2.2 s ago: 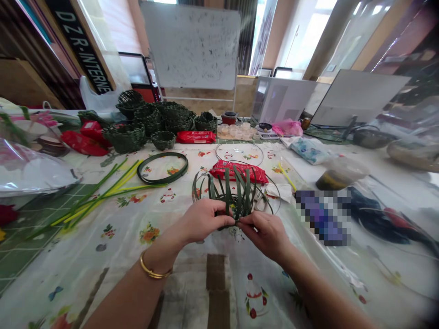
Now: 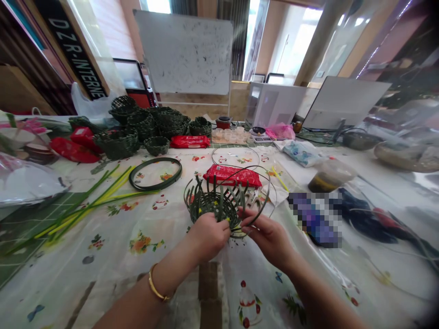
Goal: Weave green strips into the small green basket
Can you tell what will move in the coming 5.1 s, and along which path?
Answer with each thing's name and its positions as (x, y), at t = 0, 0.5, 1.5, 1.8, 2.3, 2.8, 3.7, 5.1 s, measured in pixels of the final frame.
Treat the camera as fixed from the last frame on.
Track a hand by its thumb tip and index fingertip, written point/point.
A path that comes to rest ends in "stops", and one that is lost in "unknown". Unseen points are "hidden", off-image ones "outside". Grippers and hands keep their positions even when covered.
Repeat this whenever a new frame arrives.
small green woven basket: (218, 207) (225, 209) (228, 209) (226, 210) (222, 228) (223, 204) (222, 221) (224, 204)
long green weaving strip: (259, 203) (267, 217) (263, 214) (259, 207) (252, 221) (249, 209) (243, 211) (252, 258)
left hand: (229, 231)/(224, 236) (230, 233)/(225, 241) (226, 224)/(225, 231) (228, 224)/(225, 231) (224, 210)/(219, 215) (216, 208)/(228, 201) (221, 210)/(218, 217) (226, 231)/(223, 244)
right hand: (244, 228)/(240, 228) (250, 224)/(254, 221) (270, 203)/(275, 205) (243, 230)/(238, 223) (242, 236)/(232, 227) (231, 226)/(224, 220) (234, 240)/(226, 233) (242, 246)/(242, 255)

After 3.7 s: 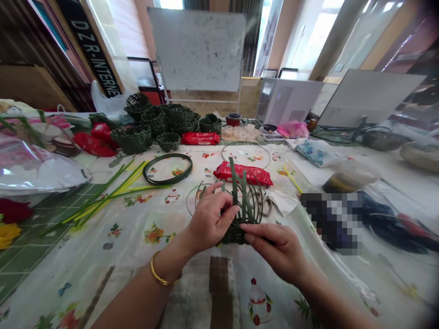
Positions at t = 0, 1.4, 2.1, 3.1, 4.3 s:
small green woven basket: (237, 218) (239, 201) (217, 195) (236, 208) (233, 211)
long green weaving strip: (258, 208) (267, 256) (252, 225) (270, 208) (284, 231)
left hand: (236, 206)/(232, 213) (241, 228)/(237, 240) (232, 210)/(229, 218) (247, 233)/(240, 239) (245, 237)/(242, 242)
right hand: (249, 237)/(240, 229) (257, 244)/(255, 253) (252, 227)/(257, 235) (261, 228)/(261, 224) (273, 241)/(274, 241)

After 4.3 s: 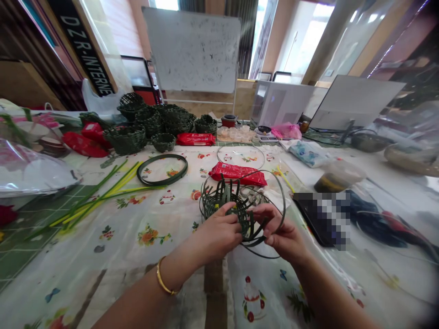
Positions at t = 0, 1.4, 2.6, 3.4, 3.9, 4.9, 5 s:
small green woven basket: (228, 210) (230, 203) (234, 217) (227, 208) (232, 217) (237, 224) (237, 224)
long green weaving strip: (276, 228) (273, 214) (253, 204) (249, 215) (239, 200) (254, 208) (249, 209)
left hand: (239, 236)/(236, 241) (235, 221)/(234, 224) (227, 208)/(236, 204) (239, 222)/(233, 227) (235, 226)/(235, 219) (246, 241)/(239, 235) (242, 236)/(237, 235)
right hand: (265, 239)/(266, 239) (285, 202)/(291, 198) (242, 224)/(236, 225) (241, 230)/(237, 231) (243, 230)/(237, 229) (246, 228)/(253, 245) (246, 228)/(250, 241)

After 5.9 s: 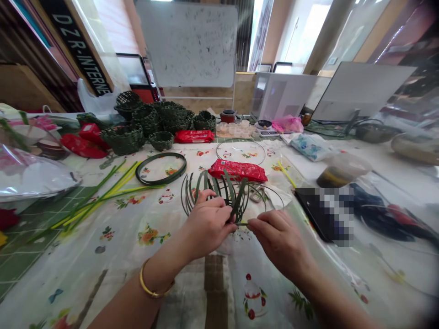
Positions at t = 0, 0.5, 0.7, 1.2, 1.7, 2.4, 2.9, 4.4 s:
small green woven basket: (223, 201) (213, 200) (212, 199) (225, 201) (228, 208) (224, 203) (221, 208) (227, 207)
long green weaving strip: (261, 210) (251, 221) (246, 227) (257, 214) (261, 225) (268, 212) (263, 210) (253, 211)
left hand: (238, 222)/(230, 223) (234, 215)/(227, 220) (231, 212)/(225, 221) (237, 224)/(235, 233) (244, 235)/(235, 241) (236, 221)/(230, 230) (235, 219)/(230, 224) (212, 202)/(211, 189)
right hand: (254, 224)/(249, 224) (247, 231)/(245, 231) (246, 219)/(249, 233) (251, 220)/(251, 221) (253, 249)/(252, 248) (281, 197)/(287, 204) (274, 202)/(274, 198) (248, 219)/(245, 218)

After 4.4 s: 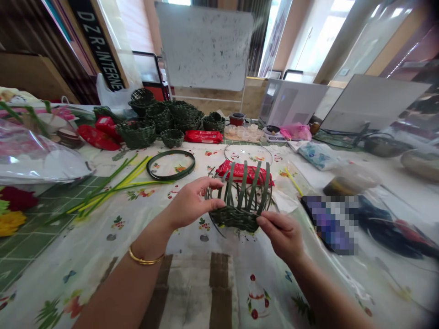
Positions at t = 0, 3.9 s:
small green woven basket: (237, 207) (223, 216)
long green weaving strip: (262, 212) (252, 217)
left hand: (225, 200)/(223, 188) (216, 241)/(222, 235)
right hand: (257, 220)/(254, 218) (240, 241)/(229, 234)

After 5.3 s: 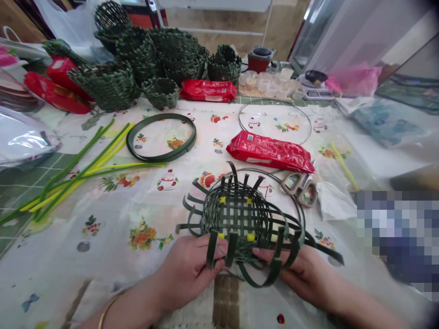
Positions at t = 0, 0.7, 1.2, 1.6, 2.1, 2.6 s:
small green woven basket: (237, 221) (241, 209) (247, 209) (212, 197) (139, 172) (227, 234)
long green weaving strip: (288, 228) (291, 222) (306, 227) (293, 233) outside outside
left hand: (222, 261)/(233, 261) (203, 237)/(203, 233) (261, 292)/(257, 266) (216, 228)/(207, 218) (95, 194)/(97, 207) (181, 237)/(195, 226)
right hand: (273, 262)/(253, 254) (267, 246)/(264, 244) (273, 249)/(267, 247) (228, 266)/(210, 250) outside/(311, 293) (274, 290)/(297, 195)

